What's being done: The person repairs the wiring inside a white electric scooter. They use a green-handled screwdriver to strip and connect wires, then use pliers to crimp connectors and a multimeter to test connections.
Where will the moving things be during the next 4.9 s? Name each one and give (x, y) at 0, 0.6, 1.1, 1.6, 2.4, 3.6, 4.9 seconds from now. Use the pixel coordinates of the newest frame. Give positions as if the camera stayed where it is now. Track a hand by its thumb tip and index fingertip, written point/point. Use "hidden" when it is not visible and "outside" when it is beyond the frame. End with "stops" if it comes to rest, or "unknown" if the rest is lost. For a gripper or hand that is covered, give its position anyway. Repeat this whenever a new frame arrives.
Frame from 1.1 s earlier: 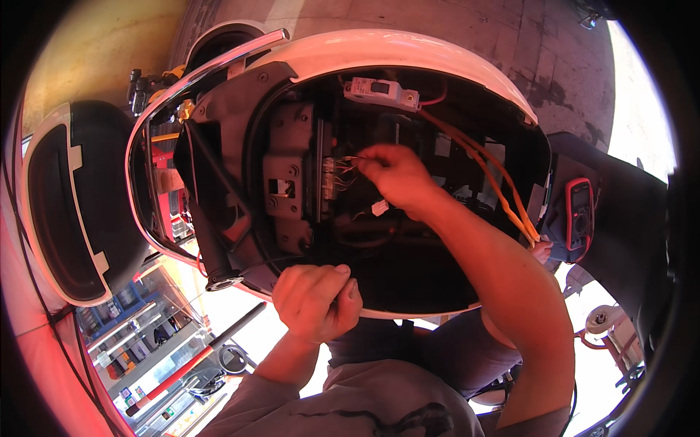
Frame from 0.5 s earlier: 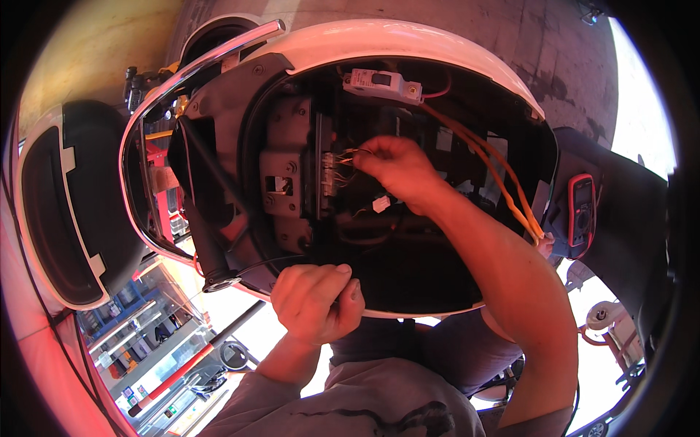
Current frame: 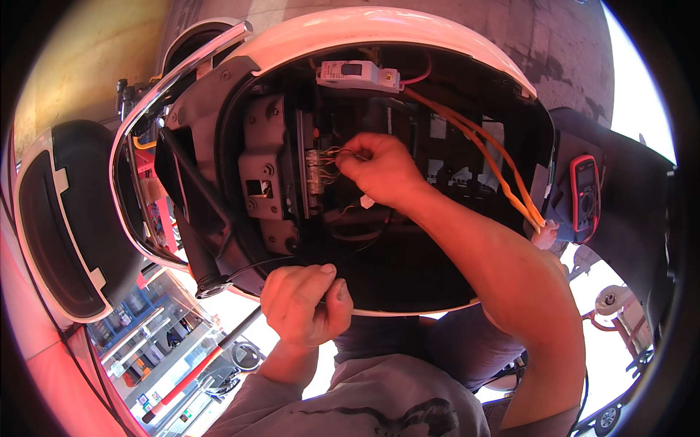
right hand: (339, 159)/(341, 160) (334, 157)/(335, 155) (334, 157)/(335, 152) (333, 160)/(332, 154) (332, 158)/(334, 153) (332, 161)/(334, 153) (335, 155)/(331, 145)

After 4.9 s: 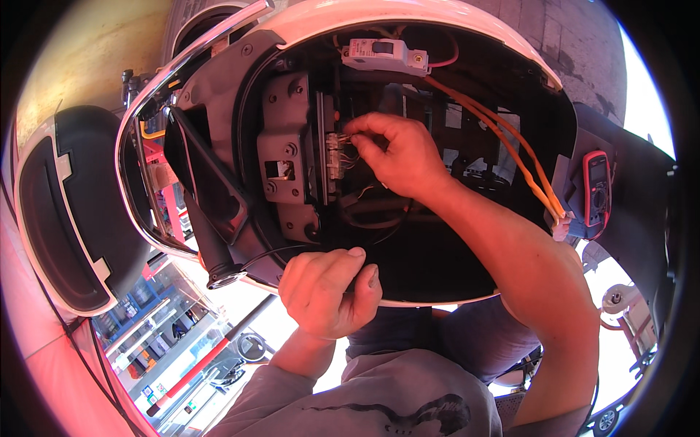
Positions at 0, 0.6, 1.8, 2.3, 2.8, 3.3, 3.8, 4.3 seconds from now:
right hand: (355, 140)/(351, 130) (353, 146)/(353, 139) (354, 147)/(356, 141) (356, 148)/(356, 145) (353, 146)/(355, 142) (358, 146)/(358, 142) (354, 148)/(352, 140) (357, 133)/(348, 126)

